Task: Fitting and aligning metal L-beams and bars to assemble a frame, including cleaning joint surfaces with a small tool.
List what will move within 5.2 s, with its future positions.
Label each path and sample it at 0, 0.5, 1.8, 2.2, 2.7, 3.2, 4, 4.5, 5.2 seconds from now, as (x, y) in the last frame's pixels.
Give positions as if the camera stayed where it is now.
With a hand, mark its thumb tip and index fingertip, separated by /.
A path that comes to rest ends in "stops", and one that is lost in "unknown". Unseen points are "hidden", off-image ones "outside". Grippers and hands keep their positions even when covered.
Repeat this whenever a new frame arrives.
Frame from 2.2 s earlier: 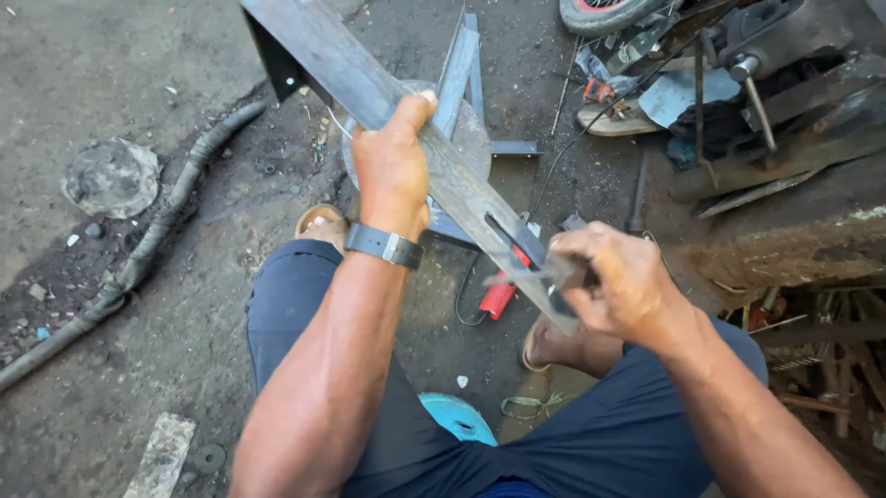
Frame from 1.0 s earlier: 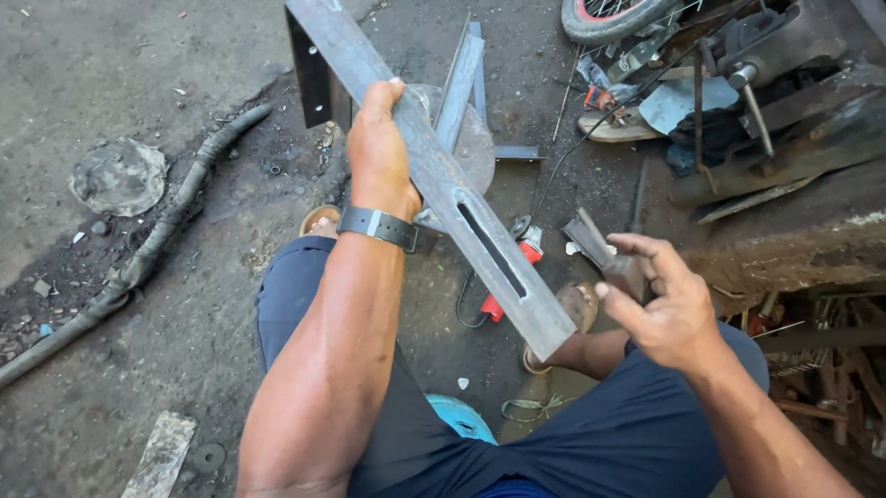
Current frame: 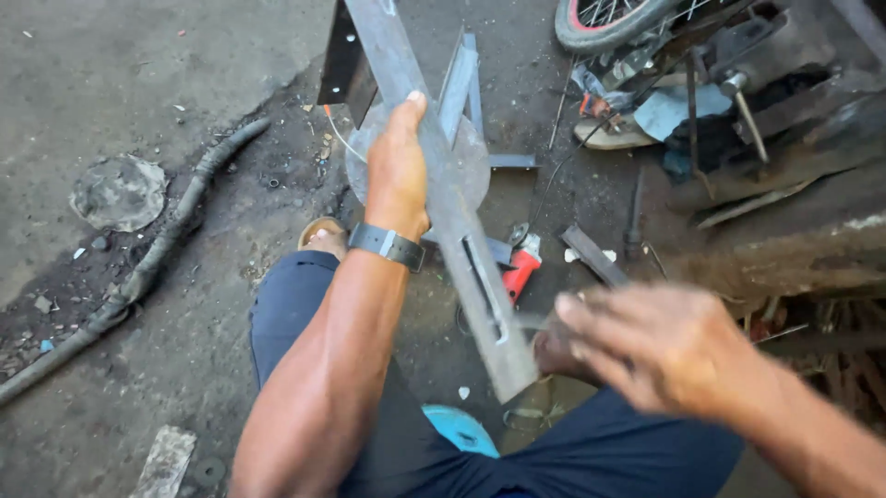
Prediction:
slotted steel L-bracket: (432, 149) (427, 132) (417, 114) (448, 129) (445, 133) (453, 161) (475, 183) (472, 161) (486, 161)
small file with wooden handle: (561, 325) (641, 203) (548, 348) (554, 259) (539, 253) (544, 280) (541, 263) (555, 311) (531, 275)
left hand: (418, 99)/(443, 110) (420, 89)/(434, 115) (388, 84)/(433, 68) (419, 86)/(473, 78) (430, 85)/(467, 86) (446, 90)/(470, 113) (482, 115)/(494, 138) (471, 107)/(495, 140) (491, 108)/(502, 130)
right hand: (577, 350)/(562, 309) (634, 229)/(650, 176) (530, 378)/(522, 342) (513, 303)/(527, 266) (544, 292)/(547, 250) (561, 308)/(564, 276) (551, 281)/(551, 256) (548, 360)/(545, 324) (541, 314)/(540, 270)

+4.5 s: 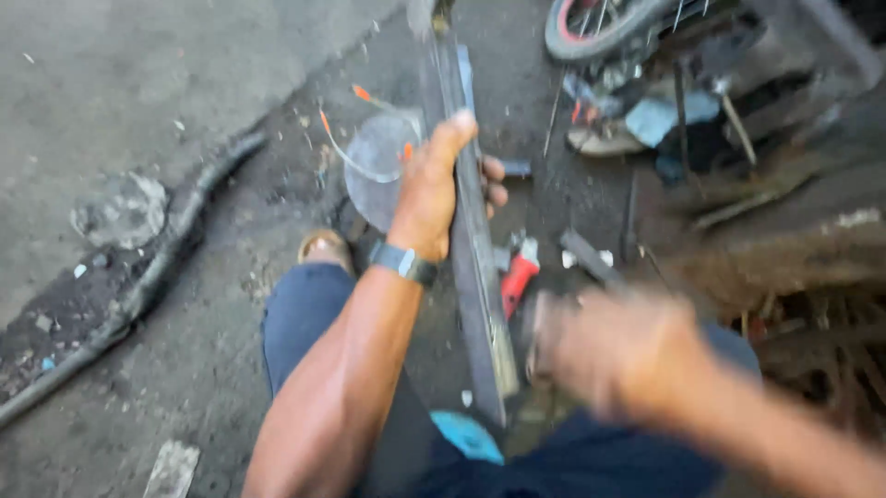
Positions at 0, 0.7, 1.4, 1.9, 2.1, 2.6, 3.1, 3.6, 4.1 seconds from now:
slotted steel L-bracket: (464, 173) (477, 172) (454, 169) (458, 195) (467, 194) (467, 187) (466, 181) (476, 196) (472, 191)
small file with wooden handle: (547, 315) (523, 282) (514, 268) (516, 267) (508, 299) (517, 359) (510, 296) (510, 269) (517, 284)
left hand: (461, 121)/(485, 152) (480, 122)/(492, 142) (458, 124)/(467, 140) (463, 145)/(463, 147) (479, 147)/(476, 158) (483, 143)/(474, 150) (476, 138)/(469, 144) (506, 158)/(492, 161) (486, 148)/(477, 150)
right hand: (542, 364)/(538, 329) (534, 319)/(532, 276) (528, 298)/(511, 263) (519, 300)/(513, 268) (527, 334)/(510, 303) (536, 389)/(518, 355) (530, 321)/(513, 297) (528, 303)/(519, 277) (540, 315)/(525, 287)

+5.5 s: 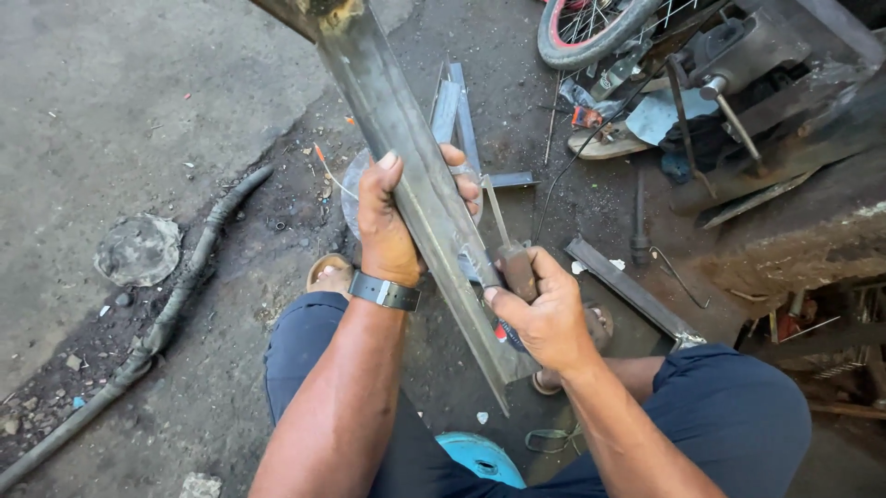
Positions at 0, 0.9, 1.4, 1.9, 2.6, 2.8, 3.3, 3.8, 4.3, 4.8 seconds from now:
slotted steel L-bracket: (415, 169) (436, 195) (364, 150) (317, 151) (271, 171) (266, 161) (280, 161) (277, 170) (271, 154) (286, 163)
small file with wooden handle: (509, 252) (537, 380) (551, 322) (493, 303) (502, 291) (447, 255) (469, 280) (518, 285) (482, 263) (457, 257)
left hand: (405, 166)/(425, 148) (412, 148)/(463, 181) (353, 156)/(401, 136) (361, 189)/(391, 157) (333, 195)/(343, 156) (335, 189)/(340, 146) (332, 193)/(338, 153) (315, 183)/(357, 149) (330, 180)/(340, 148) (319, 175)/(358, 146)
right hand: (489, 292)/(504, 275) (563, 407)/(559, 361) (565, 353)/(573, 313) (509, 329)/(511, 300) (514, 308)/(504, 287) (457, 275)/(455, 250) (487, 297)/(485, 277) (530, 307)/(528, 286) (492, 283)/(490, 259) (468, 282)/(461, 256)

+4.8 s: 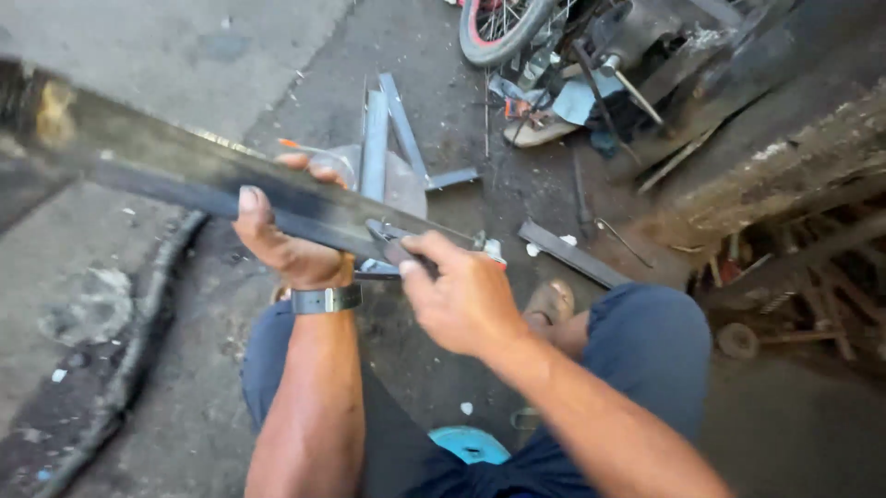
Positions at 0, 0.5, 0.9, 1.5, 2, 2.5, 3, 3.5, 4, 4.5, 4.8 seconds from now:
slotted steel L-bracket: (215, 180) (302, 192) (357, 195) (354, 196) (368, 207) (383, 205) (386, 200) (353, 184) (386, 205) stops
small file with wooden handle: (397, 249) (499, 318) (466, 271) (494, 331) (456, 300) (461, 304) (447, 343) (553, 202) (443, 248) (433, 243) (429, 238)
left hand: (250, 187)/(286, 156) (248, 148)/(316, 165) (338, 153)/(384, 185) (333, 150)/(364, 170) (353, 155)/(372, 176) (368, 154)/(388, 175) (383, 156)/(389, 171) (347, 140)/(352, 159) (378, 157)/(405, 184) (380, 160)/(391, 181) (382, 163)/(390, 183)
right hand: (410, 270)/(402, 248) (520, 339)/(513, 307) (482, 289)/(466, 266) (519, 351)/(503, 324) (479, 316)/(464, 295) (456, 343)/(491, 330) (470, 353)/(451, 333) (569, 238)/(584, 170) (419, 288)/(442, 254) (412, 278)/(432, 250) (413, 265)/(428, 248)

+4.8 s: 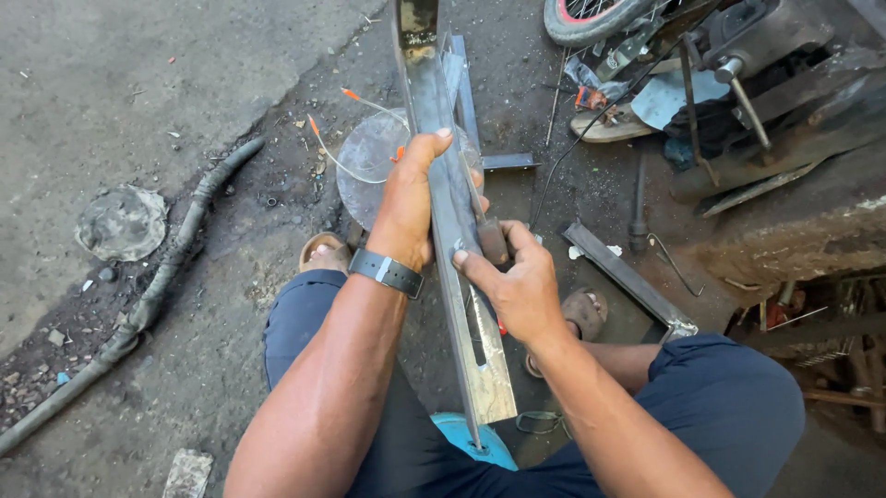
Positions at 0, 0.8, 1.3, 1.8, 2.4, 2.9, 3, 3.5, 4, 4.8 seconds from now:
slotted steel L-bracket: (447, 187) (409, 155) (362, 133) (341, 129) (330, 125) (391, 175) (393, 171) (404, 175) (413, 181) (446, 197)
small file with wooden handle: (487, 228) (533, 339) (536, 314) (500, 279) (481, 268) (543, 271) (520, 276) (516, 281) (574, 399) (542, 373)
left hand: (454, 139)/(456, 161) (389, 122)/(420, 135) (395, 154)/(380, 121) (384, 158)/(358, 123) (353, 151)/(373, 153) (363, 133)/(411, 153) (371, 135)/(416, 154) (392, 139)/(431, 161) (399, 140)/(437, 169) (442, 143)/(454, 162)
right hand: (465, 255)/(483, 239) (545, 366)/(548, 330) (547, 343)/(541, 319) (508, 296)/(498, 273) (491, 288)/(479, 267) (561, 299)/(550, 268) (519, 317)/(528, 268) (502, 330)/(520, 275) (592, 430)/(582, 390) (560, 402)/(542, 370)

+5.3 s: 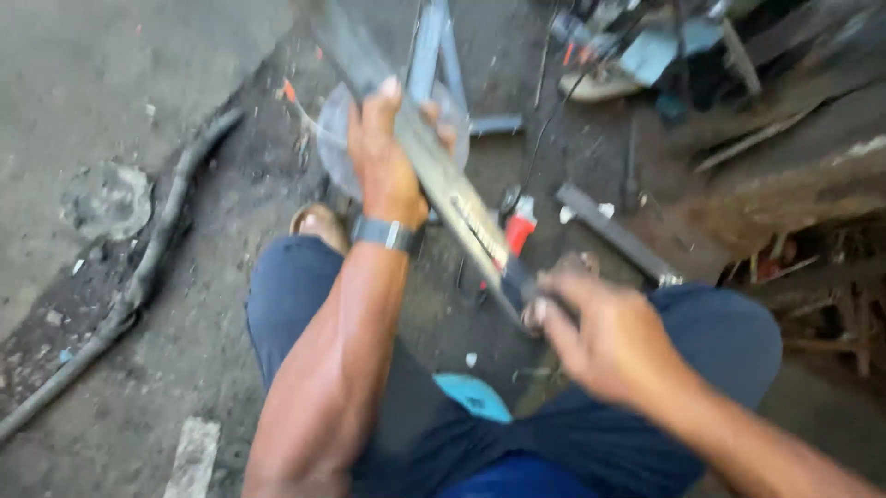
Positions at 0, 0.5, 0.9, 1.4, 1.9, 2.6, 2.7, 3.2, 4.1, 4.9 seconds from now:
slotted steel L-bracket: (415, 138) (371, 123) (346, 98) (366, 123) (410, 176) (516, 216) (510, 234) (498, 239) (396, 71) (474, 30)
small file with wooden handle: (540, 297) (550, 294) (531, 287) (515, 268) (606, 196) (609, 99) (597, 117) (598, 137) (599, 160) (662, 176)
left hand: (391, 86)/(389, 92) (365, 100)/(377, 101) (363, 109)/(351, 91) (352, 107)/(392, 114) (395, 117)/(444, 153) (515, 190)/(536, 246) (525, 193)/(544, 262) (508, 186)/(542, 252) (461, 122)/(434, 100) (494, 35)/(477, 3)
right hand: (543, 313)/(538, 285) (560, 314)/(551, 287) (546, 311)/(538, 283) (524, 296)/(521, 269) (590, 236)/(595, 208) (568, 115)/(585, 109) (564, 133)/(589, 126) (555, 147)/(587, 159) (544, 167)/(569, 160) (651, 162)/(640, 169)

